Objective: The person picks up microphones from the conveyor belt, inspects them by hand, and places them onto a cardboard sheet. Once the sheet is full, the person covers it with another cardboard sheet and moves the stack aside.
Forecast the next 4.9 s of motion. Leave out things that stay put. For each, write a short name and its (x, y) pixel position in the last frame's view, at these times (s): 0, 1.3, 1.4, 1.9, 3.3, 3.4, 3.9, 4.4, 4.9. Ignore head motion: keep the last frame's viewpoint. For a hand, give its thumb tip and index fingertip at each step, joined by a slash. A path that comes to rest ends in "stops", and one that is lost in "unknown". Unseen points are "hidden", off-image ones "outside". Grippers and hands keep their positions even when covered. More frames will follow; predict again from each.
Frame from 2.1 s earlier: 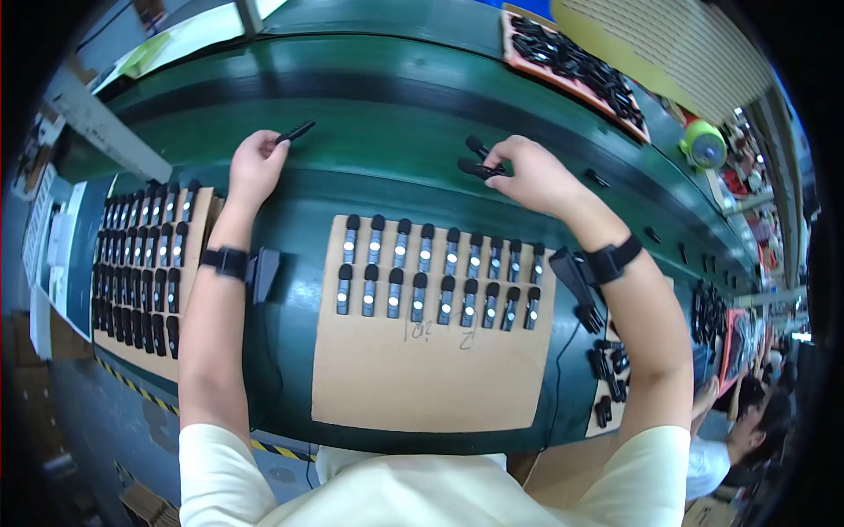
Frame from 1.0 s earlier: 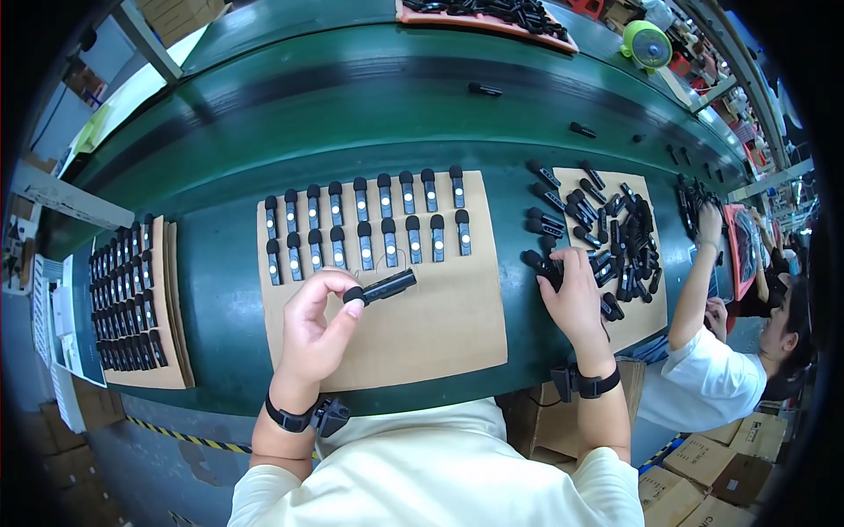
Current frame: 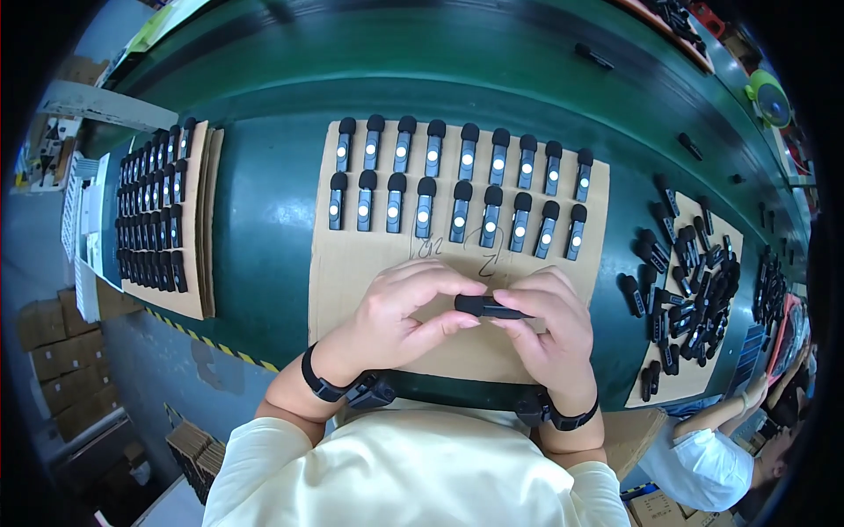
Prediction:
black clip-on microphone: (491, 307) (487, 327) (486, 326) (485, 318) (335, 259) stops
black clip-on microphone: (593, 57) (593, 57) (593, 57) (593, 57) (593, 57) (593, 57) (593, 57) (405, 13) (387, 80)
black clip-on microphone: (690, 145) (690, 145) (690, 145) (690, 145) (690, 145) (690, 145) (690, 145) (562, 72) (607, 172)
left hand: (471, 326)/(476, 287) (479, 329)/(483, 307) (474, 328)/(481, 306) (461, 319)/(478, 299) (336, 286)/(330, 258) (324, 270)/(319, 241) (352, 50)/(352, 34) (397, 26)/(398, 15) (375, 110)/(375, 83)
right hand: (492, 318)/(501, 293) (486, 339)/(494, 314) (484, 341)/(494, 313) (498, 326)/(495, 307) (477, 311)/(467, 297) (478, 313)/(471, 299) (611, 156)/(609, 141) (583, 98)/(577, 81) (594, 202)/(590, 178)

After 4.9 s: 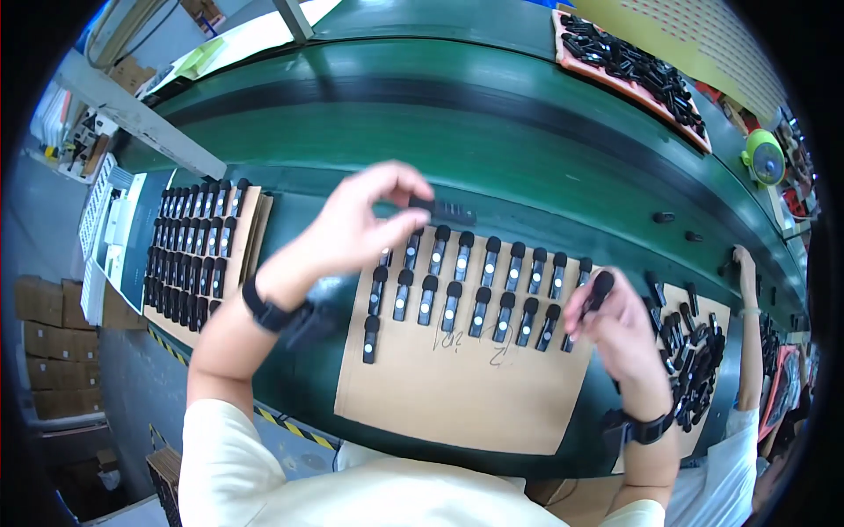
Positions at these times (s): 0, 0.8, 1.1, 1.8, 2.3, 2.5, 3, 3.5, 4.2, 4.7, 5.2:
black clip-on microphone: (442, 209) (463, 439) (462, 440) (444, 412) (391, 343) (393, 347) (395, 339) stops
black clip-on microphone: (596, 295) (521, 469) (519, 471) (501, 421) (490, 385) (490, 383) (487, 387) (461, 423) (462, 426) (460, 425) (445, 412)
left hand: (421, 220)/(424, 196) (452, 432)/(460, 411) (455, 436)/(463, 416) (431, 407)/(442, 391) (381, 357)/(385, 347) (385, 375)/(391, 362) (394, 378)/(404, 360) (444, 427)/(449, 402) (451, 428)/(456, 404) (452, 427)/(455, 407) (437, 411)/(439, 394)
right hand: (589, 306)/(587, 286) (471, 437)/(483, 417) (470, 438)/(481, 421) (467, 415)/(475, 396) (483, 388)/(475, 375) (483, 387)/(474, 375) (479, 393)/(470, 377) (467, 425)/(465, 399) (468, 426)/(474, 407) (470, 423)/(473, 409) (458, 414)/(455, 403)

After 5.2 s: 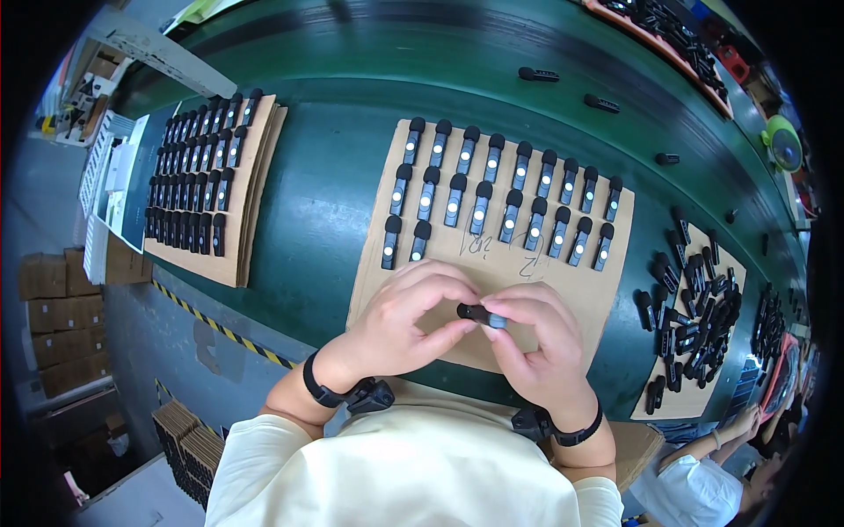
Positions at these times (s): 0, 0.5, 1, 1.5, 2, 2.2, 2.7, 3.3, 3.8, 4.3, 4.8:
black clip-on microphone: (481, 315) (448, 271) (447, 257) (450, 250) stops
black clip-on microphone: (538, 75) (538, 75) (538, 75) (538, 75) (459, 55) (451, 54) (456, 59) (522, 299) (537, 325) (547, 346) (533, 341)
pair of black microphones: hidden hidden hidden hidden (535, 88) (532, 86) (669, 215) (635, 360) stops
left hand: (466, 322)/(470, 300) (365, 252)/(361, 241) (361, 174)/(357, 163) (416, 66)/(411, 62) (439, 61)/(436, 48) (440, 63)/(437, 51) (428, 73)/(427, 62) (447, 291)/(449, 257) (483, 319)/(488, 294) (512, 344)/(528, 322) (509, 345)/(523, 319)
right hand: (490, 325)/(492, 306) (457, 303)/(452, 288) (460, 294)/(458, 274) (641, 157)/(640, 137) (555, 101)/(553, 86) (553, 103)/(552, 90) (676, 248)/(680, 229) (633, 386)/(644, 375) (628, 385)/(644, 372) (592, 378)/(611, 358) (529, 349)/(550, 325)

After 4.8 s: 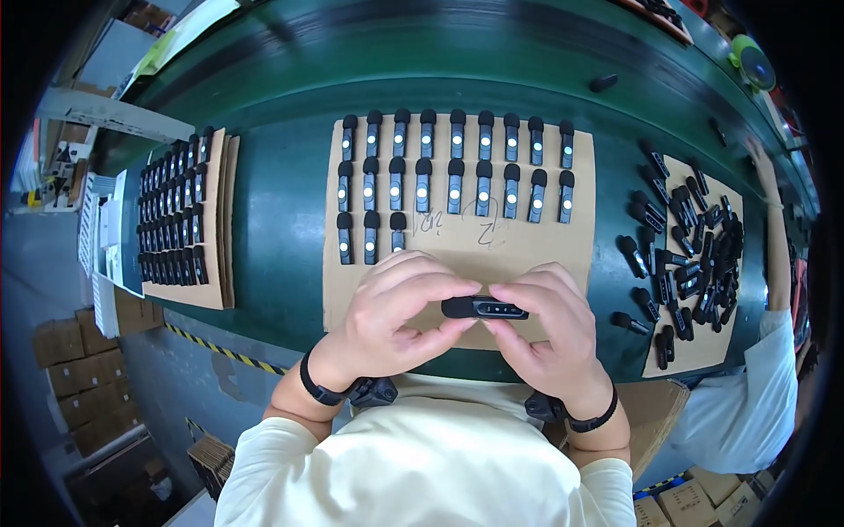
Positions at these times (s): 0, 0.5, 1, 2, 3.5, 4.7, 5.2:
black clip-on microphone: (484, 308) (481, 307) (466, 294) (417, 239) (422, 233) stops
black clip-on microphone: (603, 83) (603, 83) (603, 83) (603, 83) (458, 281) (476, 300) (474, 291)
left hand: (467, 317)/(469, 287) (469, 319)/(471, 289) (458, 307)/(457, 281) (318, 247)/(310, 237) (435, 298)/(440, 258) (463, 313)/(465, 282) (458, 305)/(455, 278)
right hand: (491, 318)/(500, 289) (493, 316)/(499, 290) (477, 310)/(480, 282) (440, 282)/(433, 265) (482, 298)/(472, 265) (484, 308)/(490, 282) (477, 305)/(481, 282)

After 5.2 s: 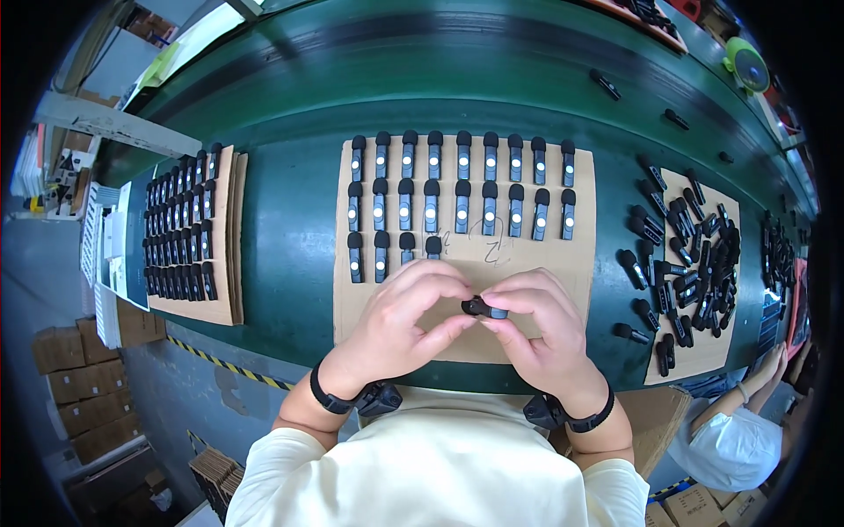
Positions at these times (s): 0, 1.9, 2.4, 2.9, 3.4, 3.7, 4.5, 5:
black clip-on microphone: (484, 308) (459, 258) stops
black clip-on microphone: (604, 84) (553, 73) (546, 250) (530, 322) (527, 326) (524, 325) (515, 288) (486, 282)
left hand: (468, 321)/(465, 296) (366, 272)/(360, 264) (419, 289)/(415, 281) (496, 332)/(508, 297) (495, 333)/(507, 303) (495, 334)/(507, 303) (452, 297)/(451, 277) (410, 265)/(407, 258)
right hand: (486, 321)/(491, 299) (564, 86)/(564, 74) (554, 276)/(557, 252) (519, 330)/(529, 304) (516, 331)/(529, 307) (515, 329)/(528, 308) (519, 302)/(526, 286) (495, 314)/(495, 307)

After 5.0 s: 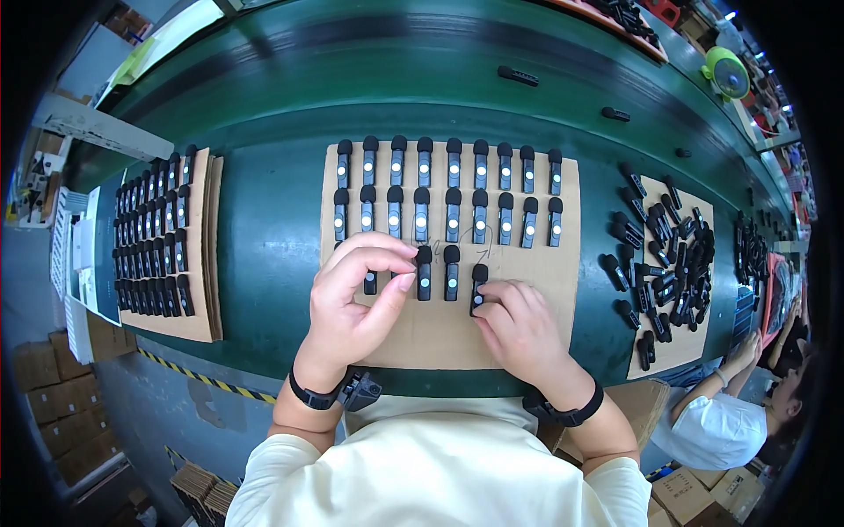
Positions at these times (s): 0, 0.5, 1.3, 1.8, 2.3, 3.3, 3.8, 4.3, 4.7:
black clip-on microphone: (477, 290) (478, 271) stops
black clip-on microphone: (518, 75) (518, 75) (518, 75) (445, 59) (494, 297) (520, 323) (526, 299) (504, 288) (504, 272)
black clip-on microphone: (616, 115) (616, 115) (524, 58) (481, 52) (565, 311) (617, 348) (573, 335) (521, 336) (519, 317)
left hand: (406, 276)/(404, 269) (402, 277)/(397, 269) (399, 272)/(397, 266) (402, 271)/(401, 263) (469, 321)/(479, 279) (502, 334)/(510, 306) (484, 311)/(490, 288) (463, 292)/(466, 279) (461, 296)/(469, 287)
right hand: (483, 320)/(485, 313) (549, 251)/(548, 230) (535, 71)/(527, 56) (480, 73)/(481, 62) (512, 316)/(519, 287) (521, 335)/(532, 313) (526, 317)/(528, 291) (509, 324)/(507, 302) (506, 306)/(507, 284)

